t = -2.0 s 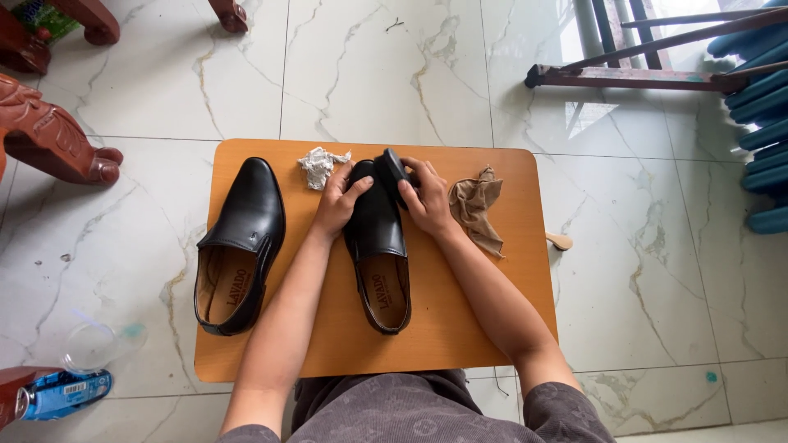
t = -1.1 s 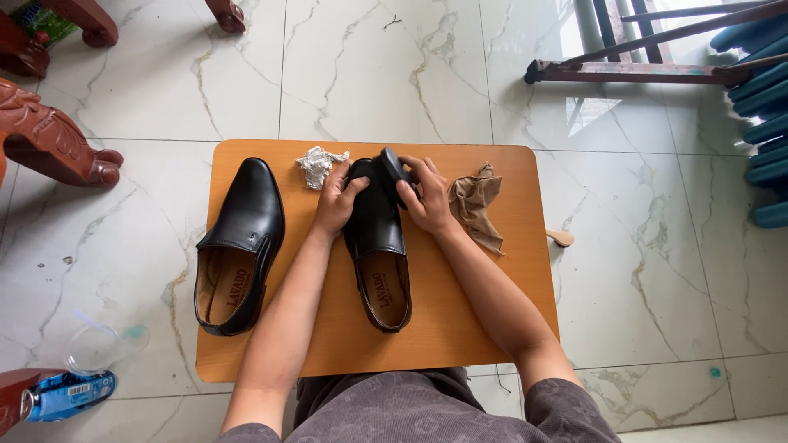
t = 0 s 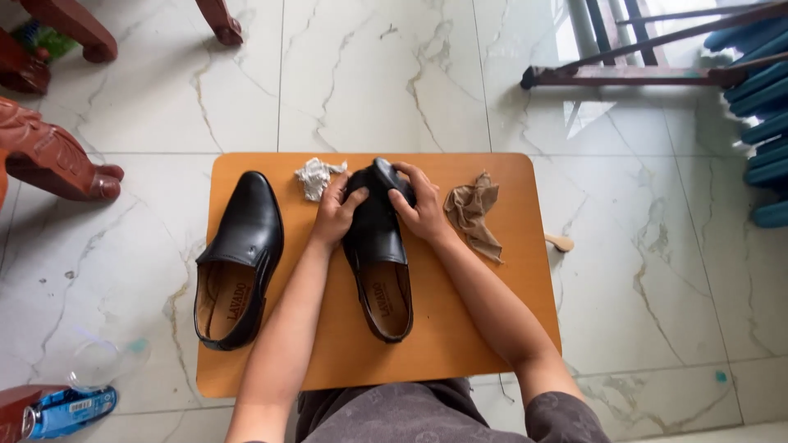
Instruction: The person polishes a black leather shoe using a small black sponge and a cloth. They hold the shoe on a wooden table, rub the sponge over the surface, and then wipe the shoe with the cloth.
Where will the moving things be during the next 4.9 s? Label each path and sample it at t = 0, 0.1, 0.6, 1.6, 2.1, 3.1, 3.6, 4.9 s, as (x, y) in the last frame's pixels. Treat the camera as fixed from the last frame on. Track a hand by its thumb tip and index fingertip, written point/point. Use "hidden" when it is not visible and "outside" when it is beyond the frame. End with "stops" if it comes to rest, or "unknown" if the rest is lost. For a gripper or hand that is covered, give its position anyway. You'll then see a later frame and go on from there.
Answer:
small black shoe brush: (393, 182) (393, 185) (394, 184) (392, 198) (392, 183) (394, 200) (390, 188) (394, 193)
right hand: (389, 196)/(392, 166) (392, 197)/(394, 168) (395, 191)/(397, 173) (388, 214)/(391, 180) (394, 189)/(395, 167) (390, 215)/(389, 182) (396, 198)/(390, 174) (392, 202)/(390, 180)

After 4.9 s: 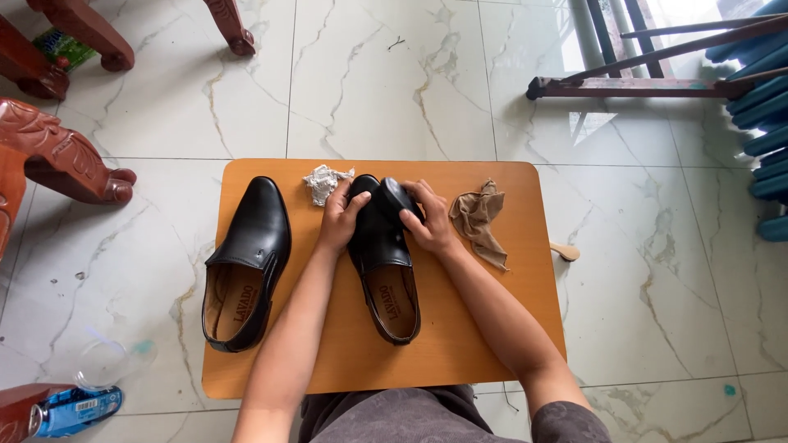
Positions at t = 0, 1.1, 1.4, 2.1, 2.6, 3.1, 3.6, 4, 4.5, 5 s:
small black shoe brush: (399, 201) (401, 202) (400, 197) (396, 196) (393, 192) (396, 194) (400, 192) (395, 200) (399, 201) (401, 185)
right hand: (397, 209)/(395, 187) (401, 214)/(396, 187) (402, 207)/(400, 183) (401, 204)/(397, 183) (402, 195)/(395, 179) (404, 200)/(397, 182) (398, 200)/(402, 180) (391, 209)/(394, 181) (400, 212)/(396, 185) (404, 193)/(406, 171)

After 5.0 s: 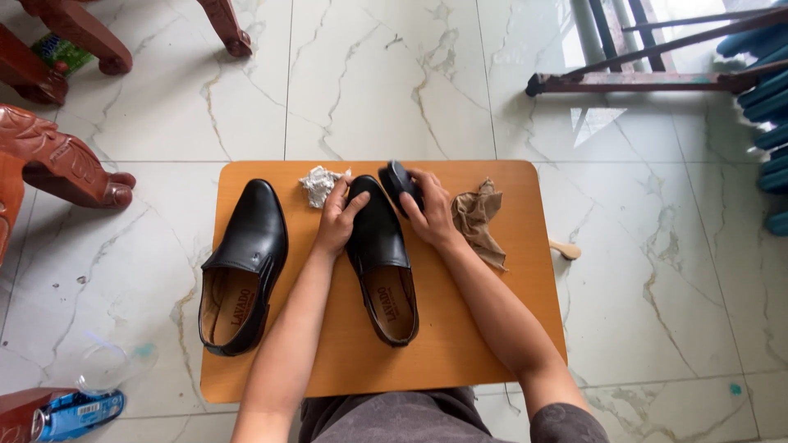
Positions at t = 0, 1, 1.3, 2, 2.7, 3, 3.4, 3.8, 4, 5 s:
small black shoe brush: (399, 186) (395, 196) (396, 188) (398, 202) (396, 192) (397, 192) (399, 205) (398, 190) (399, 201) (400, 193)
right hand: (402, 194)/(404, 172) (395, 204)/(396, 180) (399, 195)/(401, 176) (399, 209)/(395, 185) (398, 199)/(402, 179) (397, 200)/(400, 179) (392, 218)/(396, 189) (397, 199)/(401, 179) (395, 212)/(396, 186) (399, 204)/(401, 180)

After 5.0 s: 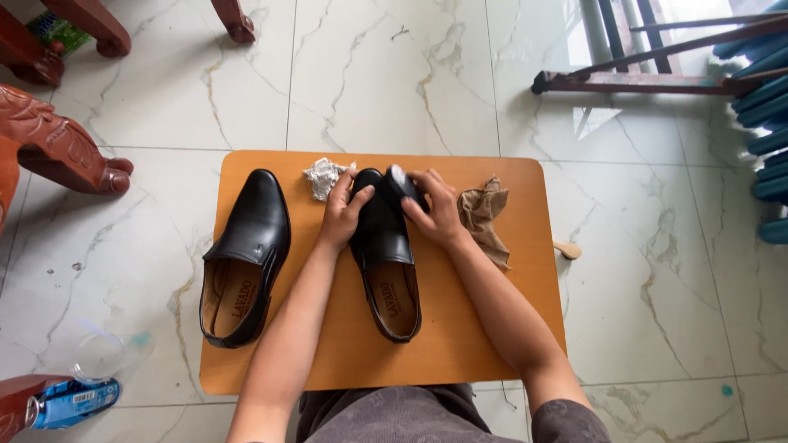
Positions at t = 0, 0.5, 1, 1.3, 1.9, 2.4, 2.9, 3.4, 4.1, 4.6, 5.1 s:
black leather loafer: (383, 255) (385, 249) (386, 244) (387, 241) (392, 213) (392, 202) (383, 188) (378, 183) (379, 182) (389, 193) (391, 192)
small black shoe brush: (404, 188) (400, 192) (411, 198) (415, 194) (429, 174) (417, 175) (401, 192) (395, 201) (393, 206) (376, 225) (375, 235)
left hand: (373, 185)/(371, 182) (362, 183)/(360, 180) (358, 180)/(355, 181) (359, 178)/(339, 181) (378, 216)/(381, 167) (376, 202)/(376, 164) (374, 170)/(378, 146) (376, 174)/(377, 143) (378, 169)/(381, 140) (390, 178)/(401, 152) (394, 179)/(403, 151)
right hand: (402, 200)/(405, 176) (405, 199)/(404, 180) (421, 186)/(401, 189) (432, 181)/(406, 182) (439, 178)/(423, 160) (437, 179)/(423, 153) (387, 214)/(402, 166) (392, 222)/(387, 177) (397, 208)/(389, 181) (364, 237)/(376, 197) (352, 252)/(362, 216)

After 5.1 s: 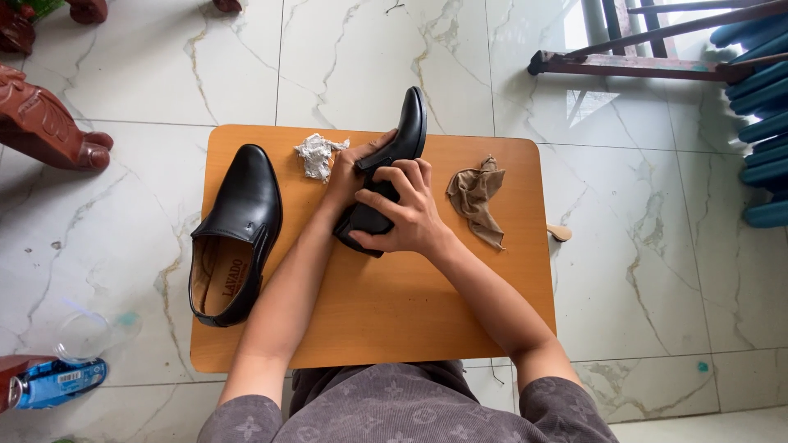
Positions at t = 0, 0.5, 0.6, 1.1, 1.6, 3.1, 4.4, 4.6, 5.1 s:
small black shoe brush: (372, 214) (364, 230) (353, 252) (362, 226) (377, 199) (377, 201) (387, 181) (376, 208) (374, 195)
left hand: (390, 159)/(400, 130) (390, 156)/(399, 132) (389, 157)/(399, 131) (389, 161)/(397, 136) (390, 157)/(401, 137) (382, 172)/(392, 149) (377, 165)/(390, 162) (381, 170)/(383, 160) (379, 172)/(387, 162)
right hand: (348, 232)/(358, 195) (344, 259)/(346, 221) (335, 277)/(331, 250) (347, 255)/(340, 221) (356, 221)/(356, 177) (352, 221)/(359, 182) (360, 195)/(374, 151) (353, 237)/(349, 197) (353, 213)/(356, 175)

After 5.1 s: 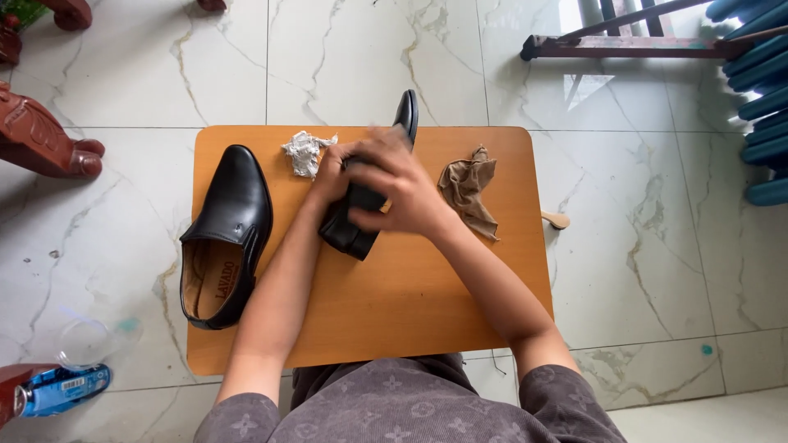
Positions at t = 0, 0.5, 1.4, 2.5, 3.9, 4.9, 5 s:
black leather loafer: (372, 177) (374, 180) (385, 185) (382, 188) stops
small black shoe brush: (366, 191) (376, 183) (375, 206) (397, 167) (395, 173) (401, 163) (389, 187)
left hand: (372, 168)/(379, 158) (367, 159)/(384, 159) (378, 167)/(383, 166) (380, 166)/(390, 168) (384, 177)/(385, 173) stops
right hand: (346, 210)/(346, 171) (356, 202)/(359, 162) (358, 236)/(352, 198) (372, 183)/(385, 141) (373, 193)/(380, 157) (376, 176)/(392, 139) (365, 207)/(370, 169)

